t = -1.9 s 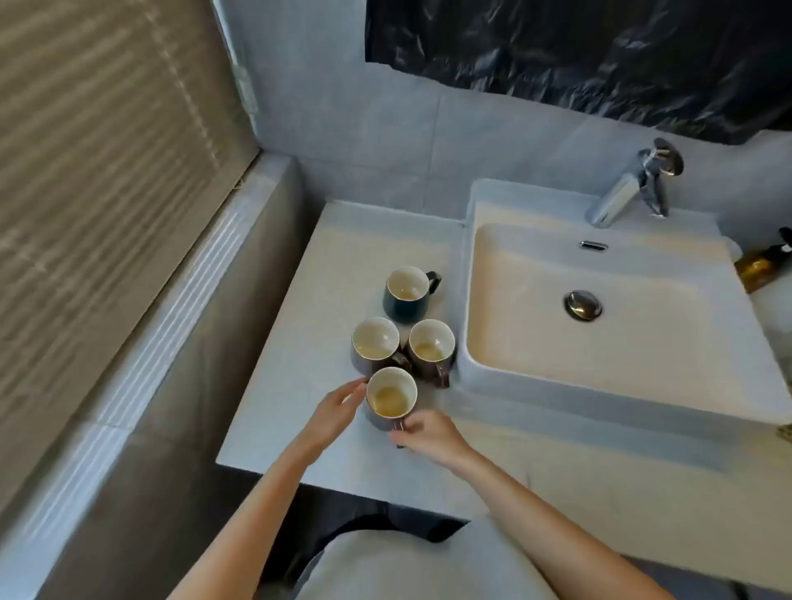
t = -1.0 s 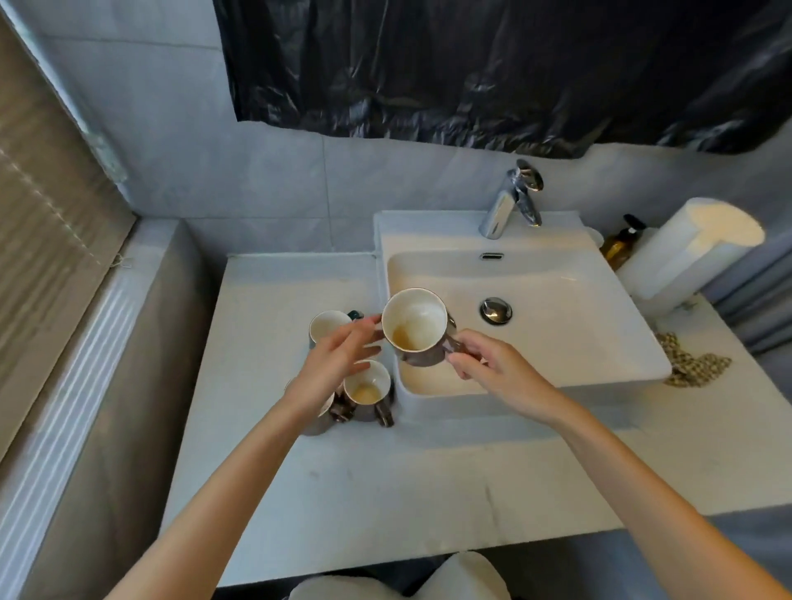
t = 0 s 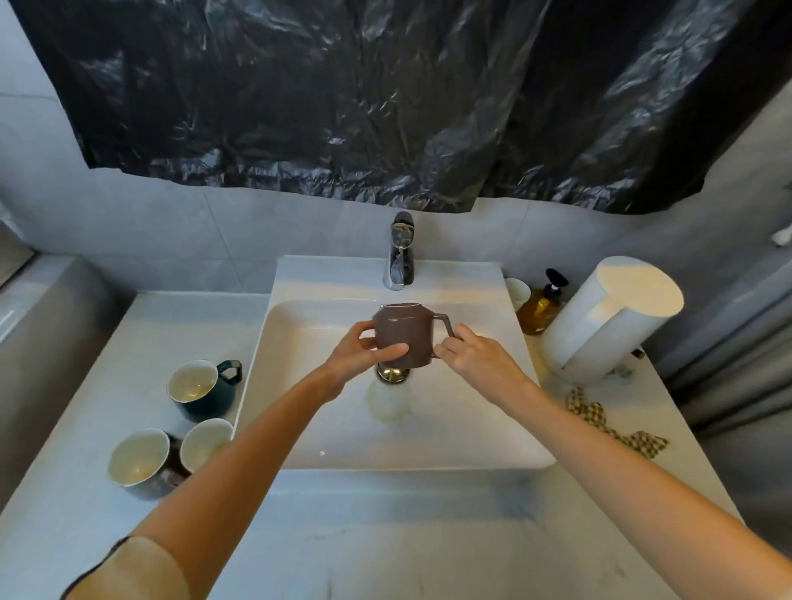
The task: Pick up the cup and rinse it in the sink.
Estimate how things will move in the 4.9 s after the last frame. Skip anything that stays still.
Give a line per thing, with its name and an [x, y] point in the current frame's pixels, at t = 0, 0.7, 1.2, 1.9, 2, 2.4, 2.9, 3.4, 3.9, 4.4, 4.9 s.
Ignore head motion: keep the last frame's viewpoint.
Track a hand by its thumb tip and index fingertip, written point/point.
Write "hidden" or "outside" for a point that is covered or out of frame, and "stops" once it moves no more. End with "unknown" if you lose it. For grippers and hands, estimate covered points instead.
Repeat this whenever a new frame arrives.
brown mug with white interior: [403, 335] [392, 341] [390, 328] [397, 316] [396, 316] [392, 315] [392, 311] [381, 322] [383, 320] [388, 308] [386, 311]
left hand: [412, 346]/[385, 328] [380, 335]/[383, 342] [380, 314]/[378, 329] [386, 301]/[381, 313] [386, 301]/[380, 312] [380, 299]/[377, 302] [393, 305]/[383, 295] [383, 312]/[373, 303] [387, 306]/[374, 286] [385, 312]/[381, 304] [385, 310]/[378, 298]
right hand: [467, 372]/[447, 358] [421, 357]/[416, 359] [391, 248]/[392, 222] [401, 240]/[395, 215] [400, 235]/[397, 223] [426, 308]/[410, 300] [403, 329]/[395, 323] [389, 343]/[383, 339] [394, 338]/[385, 330] [395, 327]/[387, 320] [398, 328]/[393, 321]

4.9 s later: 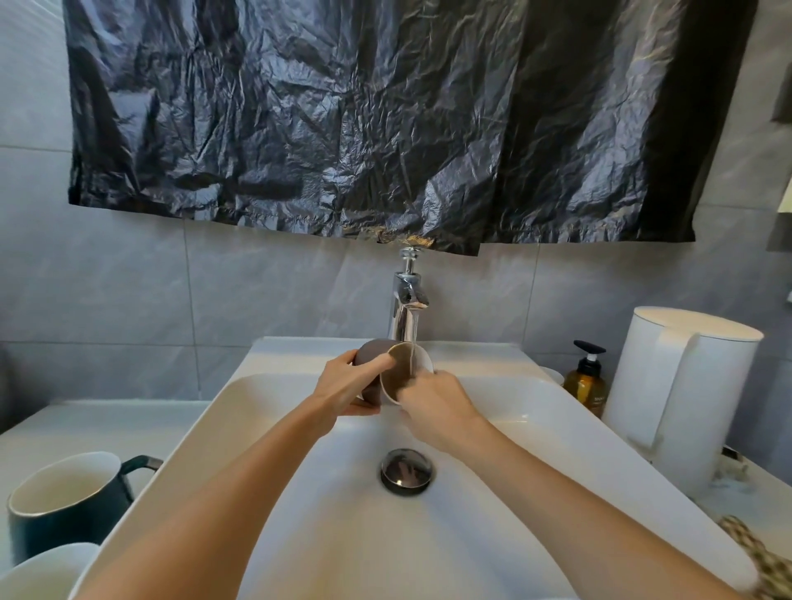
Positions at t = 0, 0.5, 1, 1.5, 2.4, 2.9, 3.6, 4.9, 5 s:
brown mug with white interior: [392, 372] [396, 362] [390, 371] [387, 378] [389, 374] [389, 370] [384, 375] [385, 386] [380, 399]
left hand: [393, 360]/[381, 357] [405, 351]/[358, 321] [395, 354]/[373, 337] [393, 352]/[381, 355] [389, 347]/[377, 336] [390, 345]/[376, 324] [386, 347]/[377, 331] [377, 327]/[380, 349] [378, 329]/[379, 352]
right hand: [410, 399]/[401, 394] [426, 389]/[399, 381] [414, 398]/[398, 388] [389, 414]/[389, 408] [384, 403]/[386, 390] [381, 397]/[386, 387] [375, 428]/[381, 398] [373, 382]/[382, 382] [381, 357]/[383, 376]

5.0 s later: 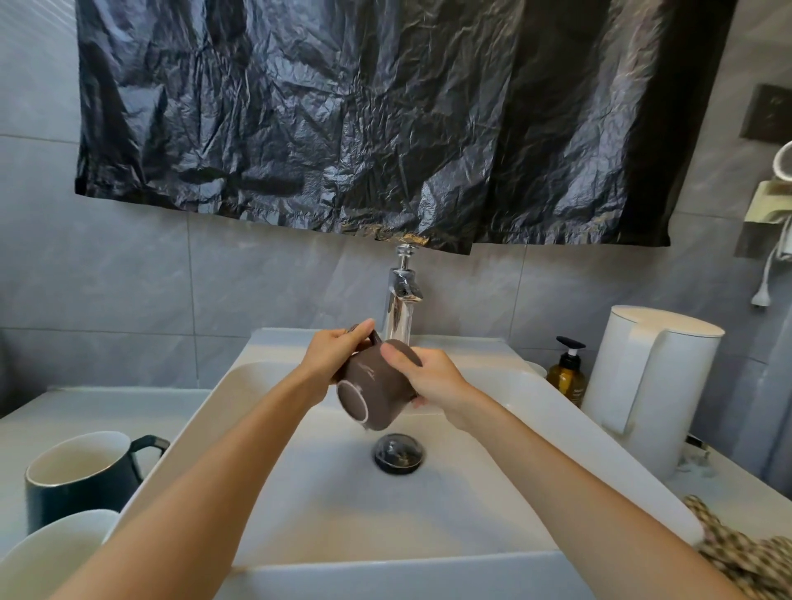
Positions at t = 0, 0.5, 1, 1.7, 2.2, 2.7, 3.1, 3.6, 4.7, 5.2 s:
brown mug with white interior: [376, 385] [390, 386] [402, 386] [397, 379] [398, 382] [389, 374] [393, 374] [397, 369] [406, 364] [399, 374]
left hand: [375, 320]/[375, 342] [378, 344]/[370, 364] [374, 336]/[376, 349] [381, 331]/[390, 345] [384, 337]/[388, 355] [377, 331]/[380, 353] [381, 328]/[380, 356] [379, 328]/[373, 350] [393, 331]/[376, 330] [408, 406]/[394, 335]
right hand: [378, 346]/[380, 363] [403, 354]/[406, 383] [405, 344]/[414, 362] [401, 333]/[401, 339] [408, 327]/[409, 347] [394, 338]/[400, 338] [393, 335]/[399, 344] [421, 320]/[407, 345] [393, 335]/[412, 342] [402, 326]/[399, 349]

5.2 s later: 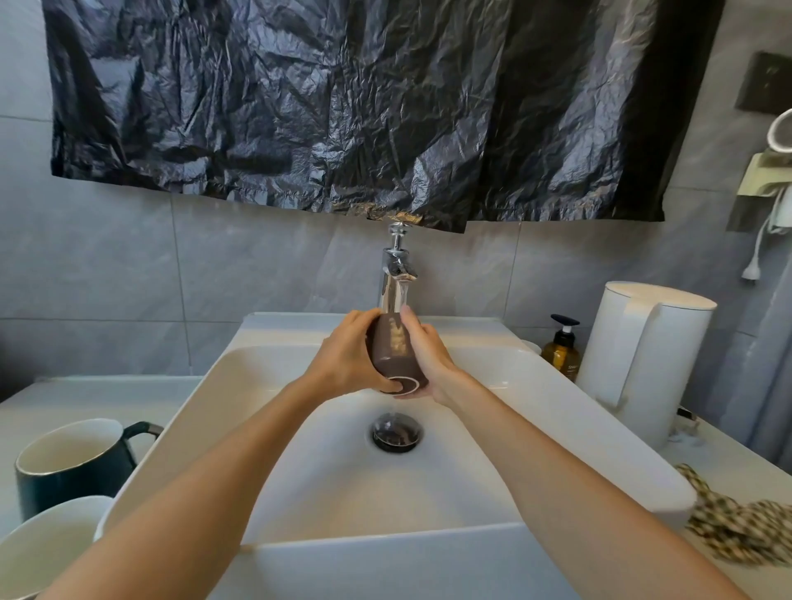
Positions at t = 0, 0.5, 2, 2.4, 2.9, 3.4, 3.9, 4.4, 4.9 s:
brown mug with white interior: [395, 354] [383, 346] [391, 353] [396, 354] [393, 348] [391, 354] [394, 353] [389, 340] [394, 336]
right hand: [397, 305]/[394, 329] [380, 311]/[392, 306] [386, 309]/[384, 323] [401, 304]/[384, 327] [393, 309]/[381, 338] [384, 310]/[389, 328] [395, 300]/[380, 328] [390, 303]/[380, 334] [377, 307]/[397, 315]

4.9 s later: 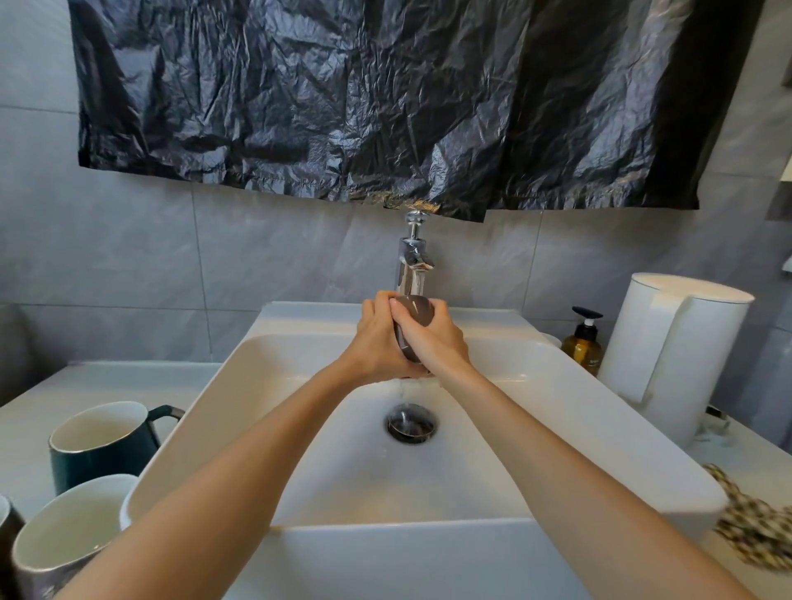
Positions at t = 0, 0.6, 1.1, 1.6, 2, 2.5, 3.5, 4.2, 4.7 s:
brown mug with white interior: [410, 327] [409, 342] [393, 329] [388, 315] [407, 335] [380, 320] [398, 342] [378, 341] [391, 343]
left hand: [431, 370]/[401, 303] [417, 378]/[397, 317] [405, 369]/[382, 307] [401, 354]/[369, 295] [408, 380]/[394, 307] [400, 356]/[369, 298] [382, 378]/[392, 317] [361, 364]/[371, 317] [378, 382]/[385, 318]
right hand: [393, 297]/[413, 305] [419, 295]/[394, 331] [396, 302]/[405, 306] [425, 294]/[413, 304] [431, 300]/[430, 313] [386, 312]/[388, 285] [419, 310]/[419, 328] [405, 318]/[414, 331] [417, 308]/[417, 334]

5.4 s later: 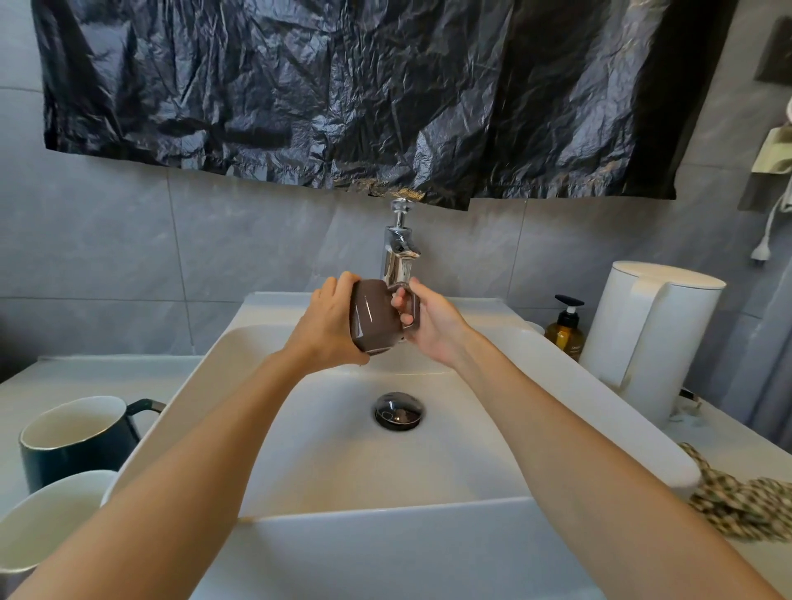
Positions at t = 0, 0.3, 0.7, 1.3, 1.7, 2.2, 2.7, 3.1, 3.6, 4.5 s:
brown mug with white interior: [375, 317] [374, 318] [378, 330] [377, 330] [377, 330] [391, 322] [387, 321] [388, 322] [380, 326] [379, 331]
left hand: [369, 358]/[360, 294] [384, 359]/[360, 298] [387, 368]/[364, 308] [394, 352]/[370, 310] [389, 358]/[361, 310] [393, 362]/[373, 300] [397, 361]/[371, 300] [413, 337]/[376, 295] [391, 306]/[394, 307] [386, 303]/[384, 313]
right hand: [410, 280]/[401, 294] [409, 286]/[398, 295] [407, 290]/[394, 308] [394, 290]/[389, 301] [390, 297]/[392, 309] [387, 291]/[388, 311] [395, 299]/[386, 314] [419, 286]/[403, 305] [411, 293]/[394, 306] [413, 308]/[399, 288]

